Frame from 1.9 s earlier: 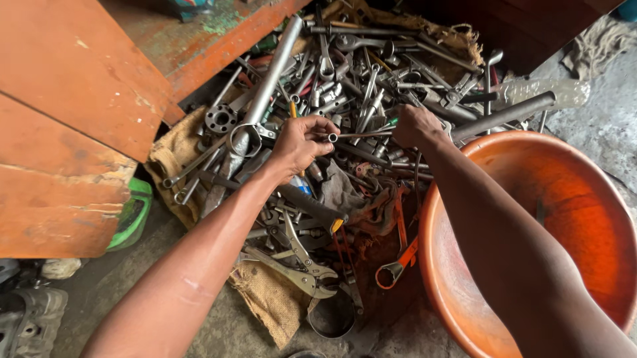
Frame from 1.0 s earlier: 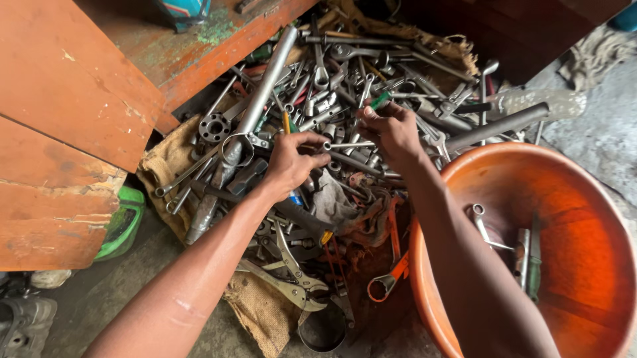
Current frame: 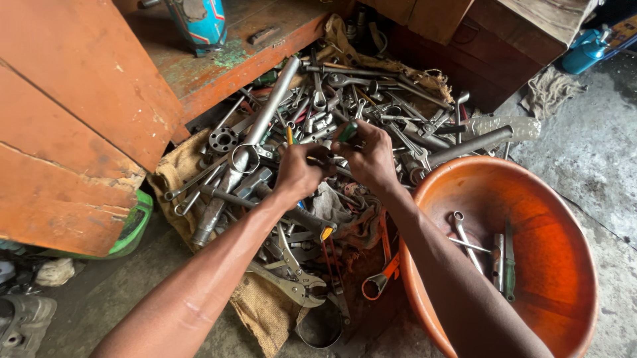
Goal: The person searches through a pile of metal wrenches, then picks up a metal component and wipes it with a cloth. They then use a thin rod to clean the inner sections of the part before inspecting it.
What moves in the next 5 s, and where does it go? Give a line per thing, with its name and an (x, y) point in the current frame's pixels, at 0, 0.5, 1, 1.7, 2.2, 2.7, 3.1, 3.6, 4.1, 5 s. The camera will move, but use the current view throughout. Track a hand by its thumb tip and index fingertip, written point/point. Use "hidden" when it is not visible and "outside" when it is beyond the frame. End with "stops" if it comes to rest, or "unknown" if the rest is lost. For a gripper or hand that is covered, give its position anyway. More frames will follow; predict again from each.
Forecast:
small metal socket: (327, 156) (324, 147) (304, 147) (315, 170) (308, 169) (319, 162) (329, 161) (330, 159) (328, 163) (322, 162)
thin green-handled screwdriver: (345, 134) (366, 122) (362, 138) (366, 165) (379, 144) (355, 136) (344, 145) (361, 144) (353, 146) (373, 145)
left hand: (320, 170)/(325, 153) (313, 154)/(320, 145) (308, 154)/(308, 154) (322, 184)/(315, 180) (301, 190)/(308, 173) (316, 174)/(321, 171) (324, 164)/(330, 165) (310, 177)/(326, 162) (330, 171)/(329, 167) (321, 165)/(320, 159)
right hand: (337, 145)/(339, 141) (352, 130)/(351, 129) (352, 144)/(352, 142) (353, 171)/(358, 174) (367, 145)/(367, 151) (339, 139)/(342, 142) (337, 143)/(337, 143) (364, 142)/(362, 145) (348, 145)/(343, 145) (369, 143)/(362, 147)

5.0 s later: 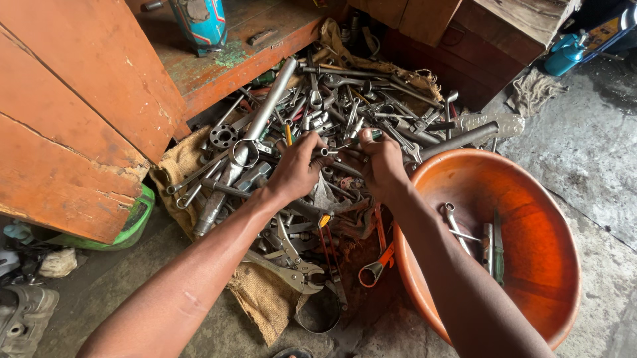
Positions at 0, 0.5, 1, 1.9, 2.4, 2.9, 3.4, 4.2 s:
thin green-handled screwdriver: (372, 135) (353, 136) (368, 138) (342, 152) (368, 123) (363, 130) (355, 125) (355, 134)
left hand: (323, 155)/(322, 149) (307, 159)/(316, 155) (318, 157)/(319, 153) (323, 156)/(320, 152) (320, 156)/(325, 144) (321, 158)/(321, 152) (326, 166)/(331, 156) (320, 157)/(325, 149)
right hand: (368, 133)/(362, 138) (345, 138)/(341, 139) (363, 140)/(360, 146) (338, 149)/(329, 152) (357, 122)/(354, 127) (355, 132)/(355, 136) (352, 132)/(346, 136) (353, 143)/(345, 142)

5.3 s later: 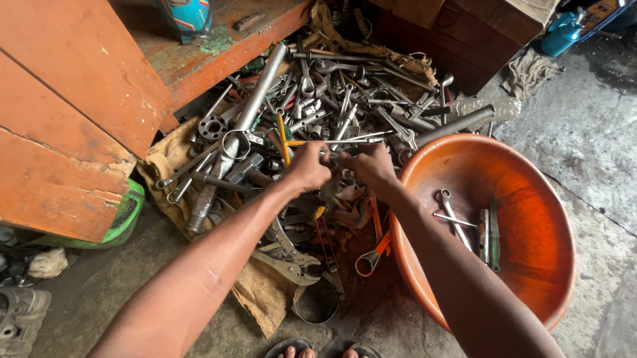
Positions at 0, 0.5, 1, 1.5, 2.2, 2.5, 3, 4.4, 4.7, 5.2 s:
small metal socket: (324, 157) (309, 150) (311, 155) (319, 157) (322, 152) (325, 149) (328, 148) (323, 150) (326, 150) (335, 141)
thin green-handled screwdriver: (353, 150) (363, 148) (365, 134) (359, 130) (367, 127) (367, 121) (370, 120) (361, 120) (368, 128) (368, 125)
dirty grey cloth rag: (343, 194) (341, 186) (335, 181) (338, 184) (341, 183) (341, 181) (342, 183) (340, 189) (341, 191) (337, 184)
left hand: (321, 176)/(326, 164) (318, 167)/(315, 164) (311, 173)/(314, 166) (318, 170)/(325, 162) (327, 160)/(326, 157) (320, 157)/(326, 153) (332, 156)/(328, 154) (316, 159)/(326, 154) (321, 149)/(323, 152) (333, 151)/(339, 143)
right hand: (345, 159)/(347, 162) (341, 156)/(348, 159) (334, 152)/(352, 143) (336, 156)/(346, 139) (341, 151)/(353, 132) (335, 139)/(354, 122) (335, 146)/(354, 125) (335, 152)/(344, 127) (344, 148)/(355, 140) (342, 140)/(346, 143)

